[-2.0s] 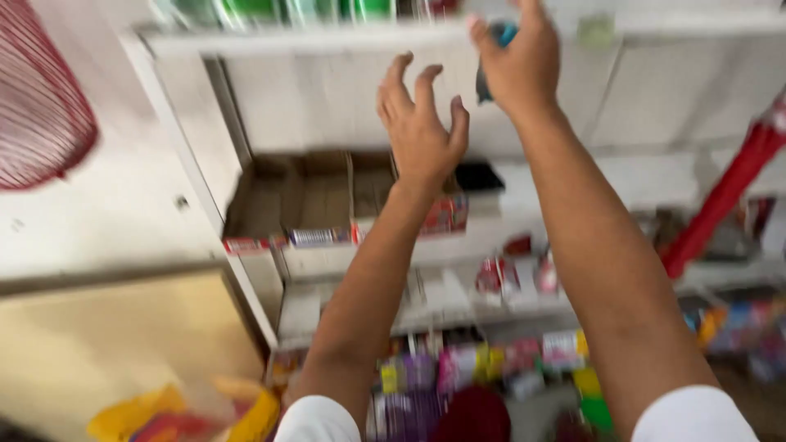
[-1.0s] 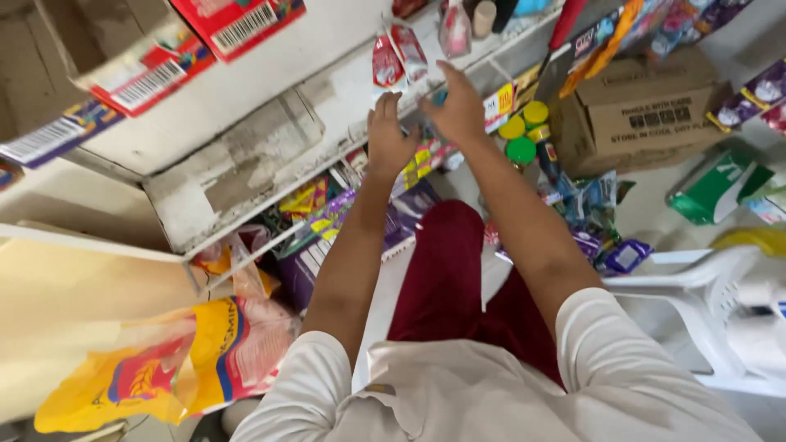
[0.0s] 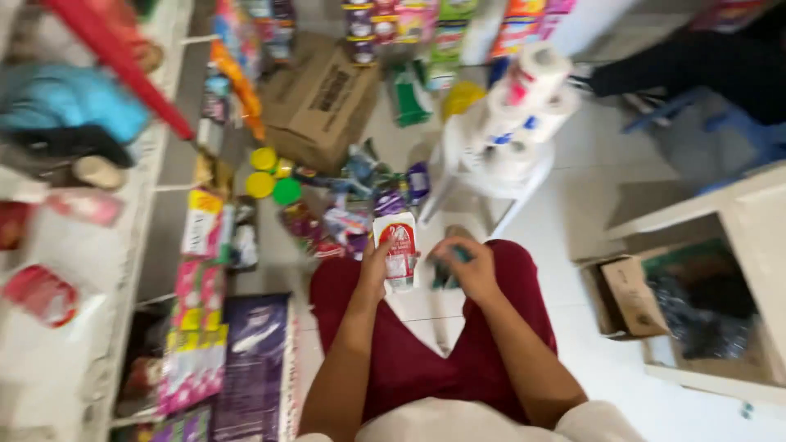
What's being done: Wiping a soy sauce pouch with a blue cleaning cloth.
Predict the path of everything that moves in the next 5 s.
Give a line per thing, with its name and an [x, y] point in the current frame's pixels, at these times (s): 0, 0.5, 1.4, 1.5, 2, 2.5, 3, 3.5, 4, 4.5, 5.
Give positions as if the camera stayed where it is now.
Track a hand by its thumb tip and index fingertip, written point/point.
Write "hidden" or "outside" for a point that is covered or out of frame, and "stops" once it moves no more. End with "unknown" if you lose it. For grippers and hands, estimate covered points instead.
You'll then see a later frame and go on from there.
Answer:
blue cleaning cloth: [450, 260] [451, 266] [438, 244] [429, 260] [438, 256] [444, 258] [445, 256] [444, 254] [450, 256] [454, 248] [459, 243]
red and white soy sauce pouch: [397, 249] [430, 247] [431, 263] [426, 244] [439, 244] [441, 253] [445, 253] [441, 261] [440, 270] [445, 271] [445, 267]
left hand: [391, 238]/[380, 230] [413, 230]/[428, 231] [417, 237]/[426, 238] [408, 231]/[416, 230] [416, 232]/[429, 236] [415, 234]/[430, 238] [418, 233]/[432, 241] [421, 233]/[430, 238] [425, 240]/[433, 241] [430, 239]/[441, 243] [435, 236]/[442, 236]
right hand: [442, 249]/[443, 248] [444, 285]/[436, 268] [430, 257]/[430, 231] [425, 269]/[424, 244] [434, 269]/[433, 246] [440, 267]/[438, 242] [439, 267]/[438, 239] [441, 262]/[443, 240] [448, 262]/[448, 244] [454, 259]/[452, 241] [459, 252]/[460, 237]

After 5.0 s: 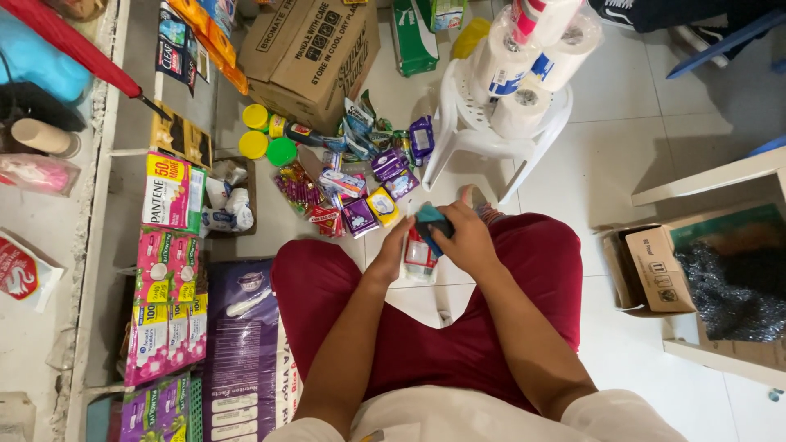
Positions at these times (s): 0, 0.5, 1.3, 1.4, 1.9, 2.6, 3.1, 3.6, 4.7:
blue cleaning cloth: [431, 223] [430, 224] [415, 258] [426, 246] [421, 251] [436, 238] [432, 238] [431, 229] [432, 229]
red and white soy sauce pouch: [420, 248] [418, 245] [404, 225] [408, 225] [406, 225] [423, 253] [420, 253] [421, 247] [424, 231]
left hand: [411, 213]/[422, 212] [404, 215]/[416, 213] [373, 203]/[398, 203] [378, 203]/[404, 203] [375, 204]/[398, 203] [404, 209]/[425, 217] [405, 210]/[426, 224] [402, 211]/[422, 218] [402, 210]/[426, 215]
right hand: [431, 234]/[433, 217] [435, 237]/[431, 220] [413, 269]/[415, 265] [423, 257]/[424, 252] [414, 265]/[416, 259] [423, 248]/[427, 242] [421, 250]/[424, 243] [423, 244]/[424, 218] [423, 240]/[424, 215]

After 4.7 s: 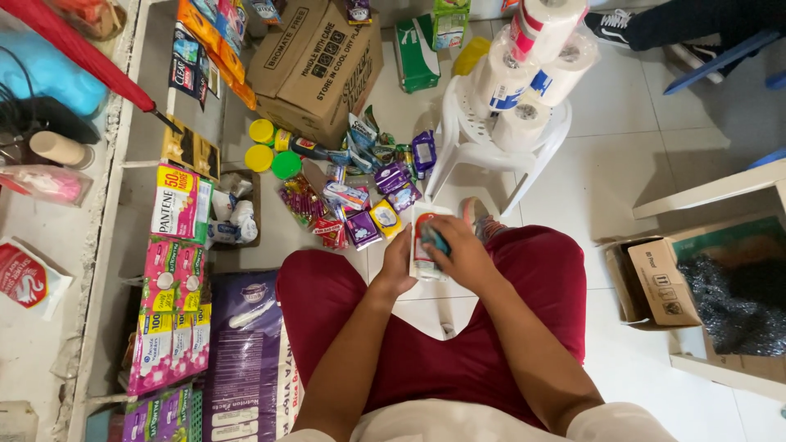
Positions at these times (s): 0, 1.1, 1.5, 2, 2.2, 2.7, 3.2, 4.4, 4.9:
blue cleaning cloth: [434, 239] [443, 242] [443, 251] [463, 253] [480, 248] [486, 258] [441, 232] [465, 232] [453, 233]
red and white soy sauce pouch: [426, 242] [431, 253] [427, 245] [456, 230] [493, 226] [503, 241] [436, 253] [449, 245] [439, 254]
left hand: [404, 221]/[428, 226] [415, 224]/[436, 224] [407, 222]/[431, 221] [432, 223]/[453, 217] [459, 219]/[479, 219] [464, 238]/[484, 243] [414, 235]/[430, 231] [428, 226]/[448, 219] [415, 226]/[436, 218]
right hand: [425, 250]/[425, 226] [433, 248]/[433, 236] [435, 258]/[435, 247] [448, 265]/[458, 244] [465, 260]/[472, 230] [468, 269]/[476, 239] [427, 243]/[431, 212] [460, 241]/[450, 224] [438, 247]/[457, 206]

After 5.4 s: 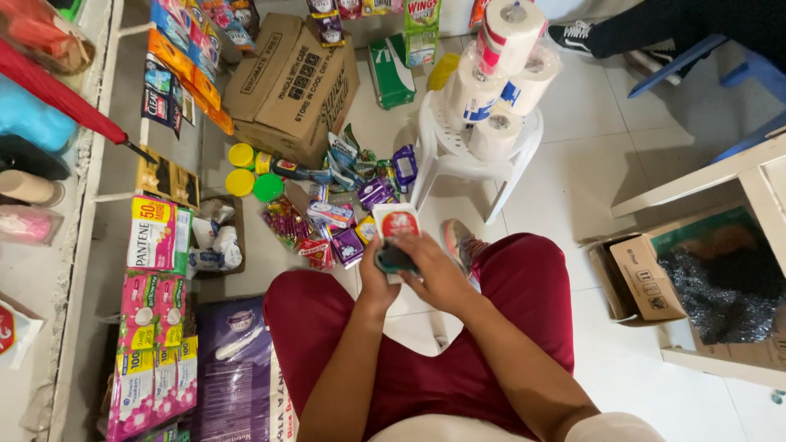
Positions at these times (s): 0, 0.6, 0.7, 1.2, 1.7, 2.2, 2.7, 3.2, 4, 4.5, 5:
blue cleaning cloth: [394, 259] [396, 266] [418, 239] [406, 247] [417, 250] [431, 241] [416, 266] [423, 274] [423, 239] [422, 248] [403, 272]
red and white soy sauce pouch: [398, 236] [392, 235] [408, 243] [406, 235] [416, 239] [421, 261] [417, 241] [407, 238] [412, 244] [404, 239] [401, 236]
left hand: [373, 237]/[392, 233] [376, 238]/[387, 227] [389, 238]/[393, 226] [380, 239]/[396, 227] [382, 238]/[404, 227] [395, 242]/[416, 230] [383, 240]/[405, 230] [373, 235]/[394, 226] [388, 238]/[406, 226] [376, 233]/[398, 226] [373, 231]/[395, 221]
right hand: [399, 273]/[395, 237] [399, 274]/[397, 249] [417, 253]/[411, 230] [390, 281]/[393, 262] [406, 264]/[401, 255] [423, 254]/[417, 246] [403, 278]/[400, 272] [410, 279]/[409, 275] [409, 257]/[414, 228] [423, 264]/[421, 231] [407, 282]/[402, 257]

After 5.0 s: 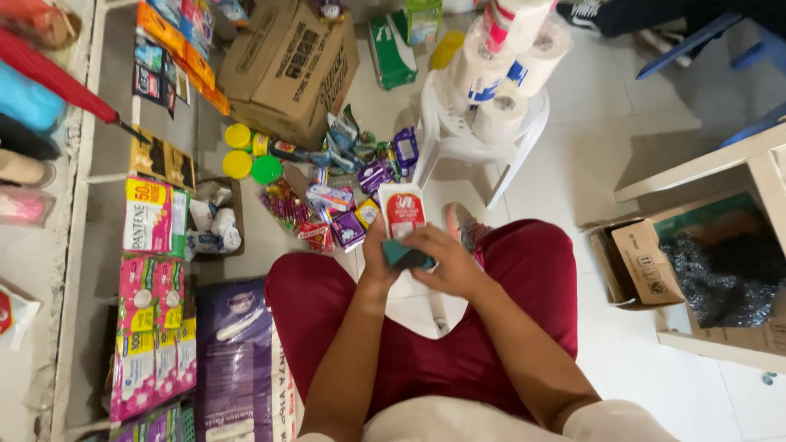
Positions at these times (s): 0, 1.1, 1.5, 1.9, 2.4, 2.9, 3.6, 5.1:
blue cleaning cloth: [405, 255] [418, 246] [418, 248] [431, 230] [450, 217] [426, 225] [414, 242] [437, 225]
red and white soy sauce pouch: [403, 219] [410, 220] [423, 225] [425, 244] [427, 239] [417, 232] [399, 220] [435, 260]
left hand: [374, 214]/[397, 203] [376, 212]/[400, 202] [392, 220]/[413, 214] [404, 221]/[423, 221] [410, 217]/[431, 214] [394, 217]/[412, 210] [376, 212]/[397, 205] [423, 229]/[438, 225]
right hand: [410, 265]/[404, 240] [420, 258]/[416, 231] [425, 260]/[409, 239] [436, 247]/[428, 215] [448, 228]/[458, 205] [429, 239]/[436, 219] [424, 257]/[419, 233] [439, 239]/[438, 216]

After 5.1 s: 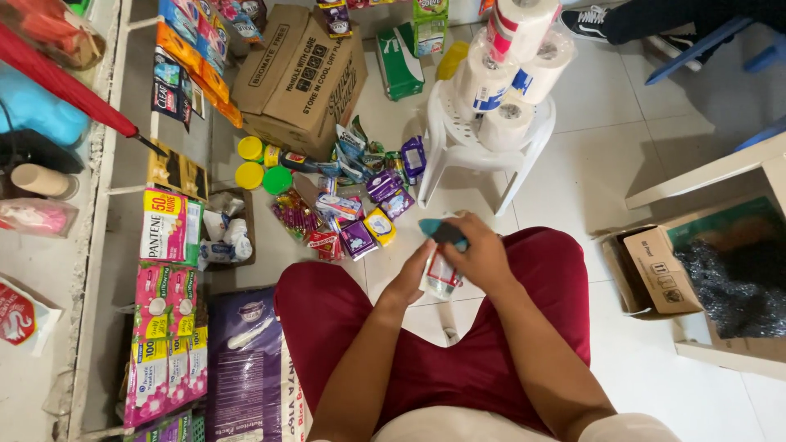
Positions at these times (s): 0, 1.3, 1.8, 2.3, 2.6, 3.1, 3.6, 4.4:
blue cleaning cloth: [442, 232] [466, 231] [476, 230] [468, 228] [489, 219] [461, 237] [458, 238] [501, 205]
red and white soy sauce pouch: [441, 268] [432, 245] [440, 249] [434, 247] [439, 248] [438, 265] [439, 269] [434, 245]
left hand: [428, 237]/[443, 233] [435, 254]/[430, 219] [448, 267]/[443, 228] [439, 260]/[432, 225] [440, 265]/[437, 231] [442, 287]/[445, 249] [439, 286]/[445, 251] [431, 256]/[427, 224]
right hand: [444, 246]/[443, 223] [454, 220]/[455, 224] [464, 222]/[465, 223] [456, 218]/[459, 225] [478, 205]/[479, 210] [454, 245]/[457, 236] [462, 245]/[461, 228] [495, 207]/[496, 201]

